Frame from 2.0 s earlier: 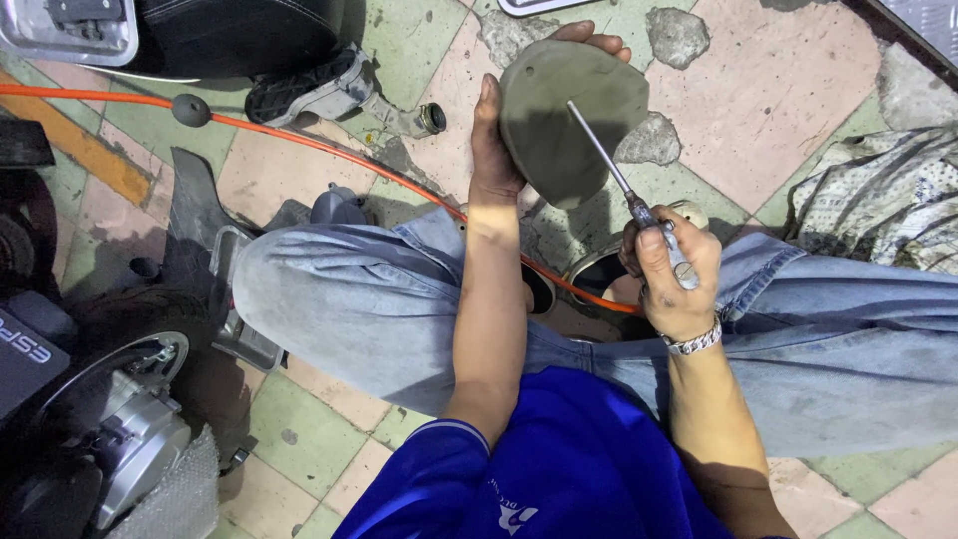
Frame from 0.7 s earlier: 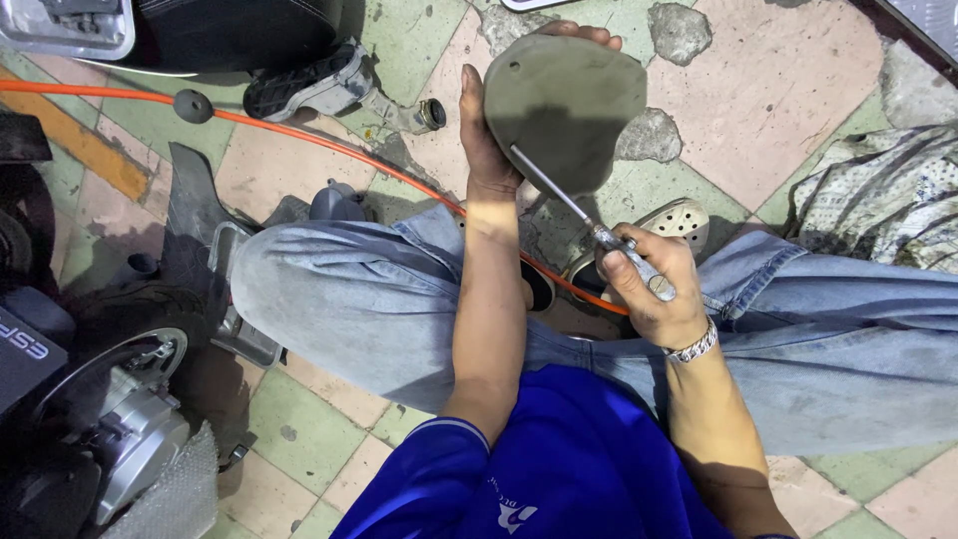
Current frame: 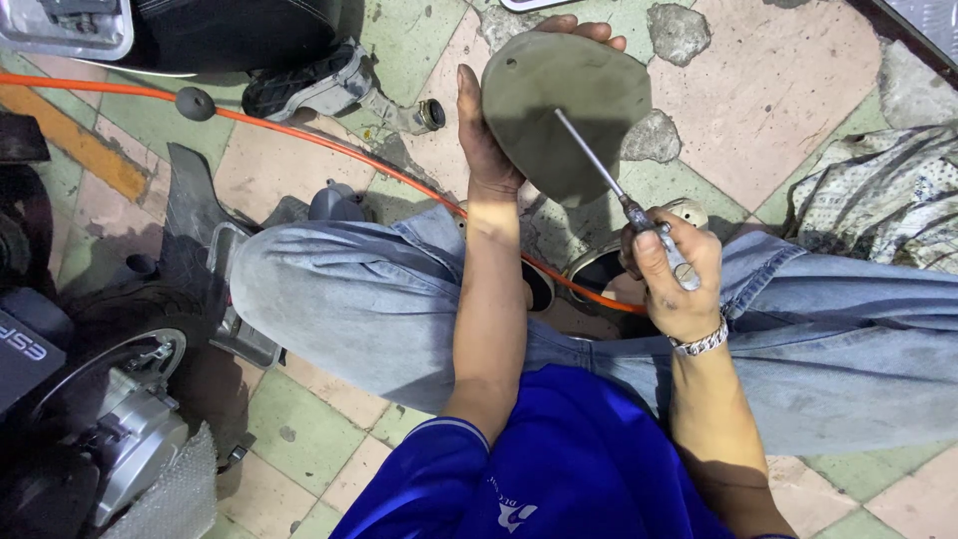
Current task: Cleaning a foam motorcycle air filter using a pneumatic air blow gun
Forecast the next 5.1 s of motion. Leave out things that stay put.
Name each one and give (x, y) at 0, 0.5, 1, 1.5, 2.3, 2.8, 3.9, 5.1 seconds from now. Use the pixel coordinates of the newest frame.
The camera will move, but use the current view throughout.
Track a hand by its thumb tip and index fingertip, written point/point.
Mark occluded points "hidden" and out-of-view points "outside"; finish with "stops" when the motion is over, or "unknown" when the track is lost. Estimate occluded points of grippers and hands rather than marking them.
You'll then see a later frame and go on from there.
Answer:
metal air blow gun with orange hose: (635, 214) (657, 205) (679, 197) (653, 204) (602, 231) (605, 234) (675, 196) (610, 230)
left hand: (459, 76)/(568, 23) (461, 81)/(528, 60) (463, 80)/(528, 64) (458, 77)/(519, 50) (454, 78)/(514, 42) (447, 78)/(519, 45) (457, 78)/(521, 54) (443, 81)/(515, 45)
right hand: (637, 234)/(627, 251) (658, 223)/(645, 243) (686, 214)/(667, 236) (654, 223)/(644, 245) (602, 254)/(604, 276) (604, 255)/(607, 273) (681, 214)/(662, 235) (611, 252)/(608, 256)

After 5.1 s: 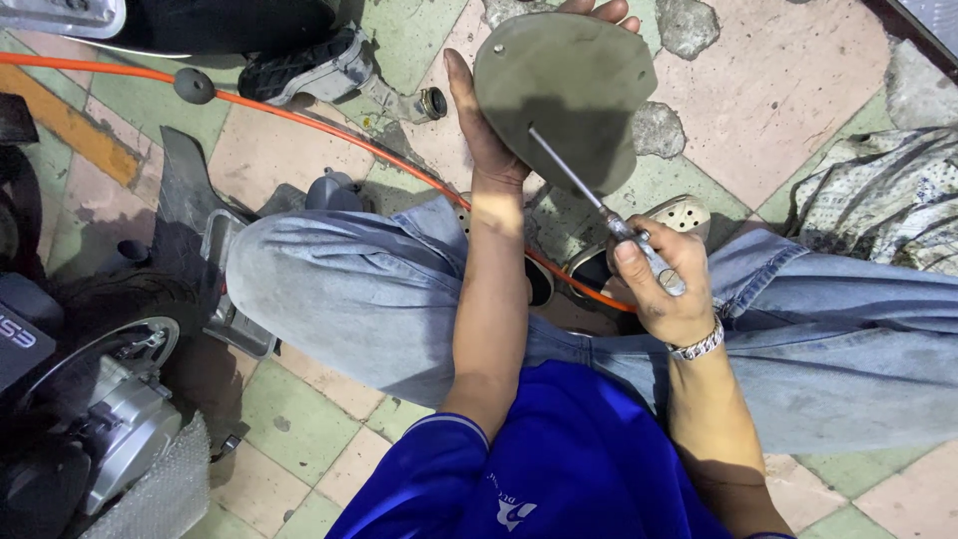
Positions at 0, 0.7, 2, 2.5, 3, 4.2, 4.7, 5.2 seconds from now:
olive foam air filter: (564, 99) (566, 102) (565, 96) (563, 93) (565, 94) (587, 117) (647, 166) (663, 135)
metal air blow gun with orange hose: (615, 225) (648, 208) (655, 205) (620, 226) (657, 207) (679, 179) (722, 168) (754, 178)
left hand: (446, 67)/(520, 33) (447, 69)/(535, 33) (447, 64)/(522, 39) (444, 61)/(515, 31) (441, 62)/(517, 34) (481, 45)/(610, 0) (572, 119)/(695, 77) (582, 171)/(629, 149)
right hand: (616, 247)/(612, 251) (649, 226)/(644, 253) (656, 219)/(647, 249) (623, 248)/(625, 262) (655, 222)/(652, 247) (671, 190)/(665, 214) (723, 177)/(689, 192) (787, 198)/(722, 188)

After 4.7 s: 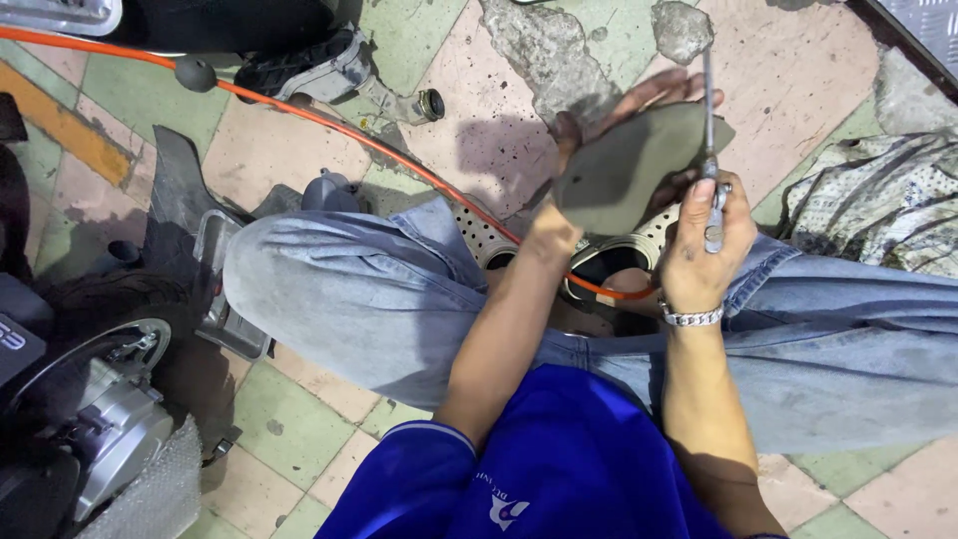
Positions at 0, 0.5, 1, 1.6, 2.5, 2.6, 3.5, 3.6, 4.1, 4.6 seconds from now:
olive foam air filter: (636, 166) (651, 134) (650, 157) (732, 163) (566, 89) (570, 90) (582, 89) stops
metal air blow gun with orange hose: (709, 168) (741, 177) (690, 162) (742, 229) (723, 207) (725, 201) (689, 207) (683, 210) (661, 228) (633, 256)
left hand: (561, 120)/(682, 77) (572, 171)/(617, 149) (618, 276)/(697, 94) (701, 242)/(747, 113) (498, 108)/(538, 77) (504, 108)/(537, 72) (513, 105)/(548, 64) stops
right hand: (710, 176)/(678, 192) (774, 197)/(710, 187) (697, 182)/(667, 192) (709, 216)/(724, 179) (721, 230)/(717, 248) (722, 222)/(716, 237) (680, 228)/(683, 250) (674, 232)/(681, 257) (657, 252)/(669, 233) (626, 281)/(636, 291)

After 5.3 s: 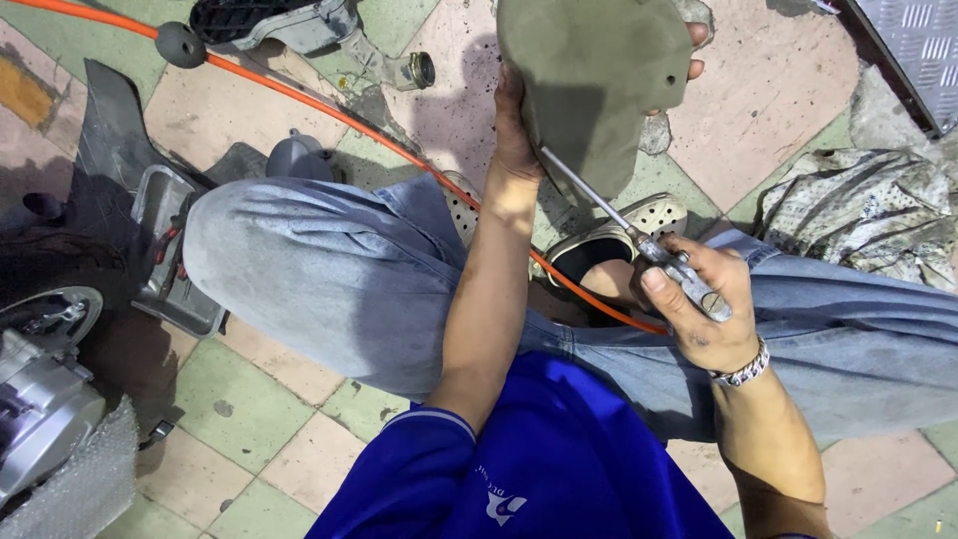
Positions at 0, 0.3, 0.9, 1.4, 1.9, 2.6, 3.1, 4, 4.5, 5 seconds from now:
olive foam air filter: (590, 75) (592, 76) (589, 76) (588, 75) (587, 77) (588, 76) (575, 72) (554, 60) (577, 70) (573, 71)
metal air blow gun with orange hose: (647, 246) (646, 245) (644, 249) (668, 236) (727, 209) (654, 244) (636, 248) (630, 245) (642, 241) (687, 219)
left hand: (511, 76)/(544, 41) (514, 74)/(546, 47) (507, 74)/(543, 41) (509, 75)/(555, 38) (509, 75)/(544, 46) (513, 72)/(546, 37) (488, 65)/(522, 26) (436, 36)/outside (492, 51)/(527, 11) (493, 56)/(525, 20)
right hand: (643, 271)/(648, 284) (641, 273)/(649, 283) (641, 277)/(646, 280) (660, 261)/(664, 275) (728, 228)/(711, 260) (645, 271)/(648, 277) (628, 276)/(639, 287) (625, 270)/(630, 260) (632, 268)/(641, 274) (677, 241)/(684, 258)

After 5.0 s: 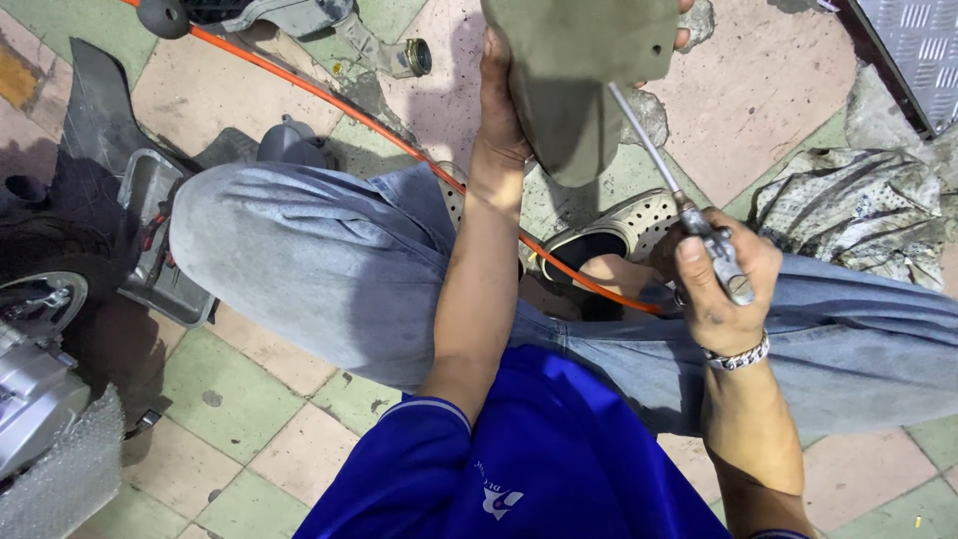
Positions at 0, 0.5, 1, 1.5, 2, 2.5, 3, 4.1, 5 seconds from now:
olive foam air filter: (578, 63) (577, 66) (593, 70) (594, 72) (570, 66) (556, 54) (579, 62) (570, 63) (564, 65)
metal air blow gun with orange hose: (692, 217) (730, 202) (686, 208) (651, 228) (635, 235) (624, 240) (645, 239) (704, 213) (662, 236)
left hand: (497, 45)/(531, 8) (497, 50)/(530, 13) (517, 53)/(551, 17) (518, 60)/(546, 17) (478, 39)/outside (457, 33)/outside (501, 49)/(532, 15) (487, 51)/(527, 16) (473, 47)/(507, 12)
right hand: (681, 240)/(686, 256) (724, 220)/(713, 255) (674, 232)/(682, 250) (641, 255)/(649, 267) (628, 260)/(635, 265) (611, 266)/(626, 271) (631, 267)/(638, 266) (693, 239)/(688, 251) (651, 260)/(656, 281)

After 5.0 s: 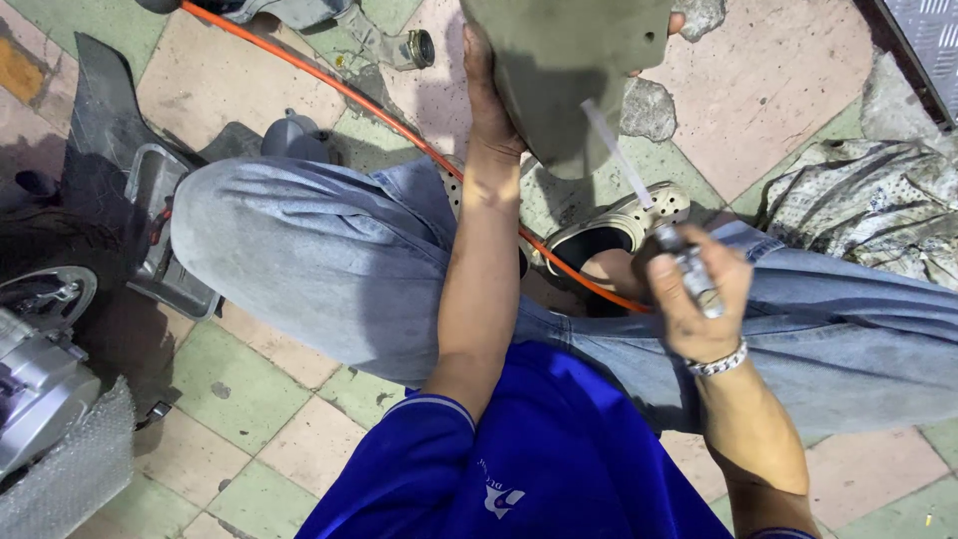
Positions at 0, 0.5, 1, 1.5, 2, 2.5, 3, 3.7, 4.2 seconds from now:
metal air blow gun with orange hose: (665, 234) (645, 241) (636, 243) (653, 238) (675, 223) (698, 216) (722, 210) (619, 246) (664, 232)
left hand: (473, 42)/(508, 6) (478, 41)/outside (477, 41)/(512, 2) (477, 41)/(518, 2) (474, 45)/(531, 5) (470, 45)/(513, 0) (468, 44)/(515, 2) (476, 46)/(510, 6) (465, 42)/outside
right hand: (653, 258)/(658, 279) (632, 266)/(644, 285) (620, 270)/(629, 276) (639, 258)/(642, 268) (666, 245)/(663, 239) (687, 236)/(693, 264) (710, 229)/(706, 255) (604, 278)/(611, 276) (651, 254)/(666, 279)

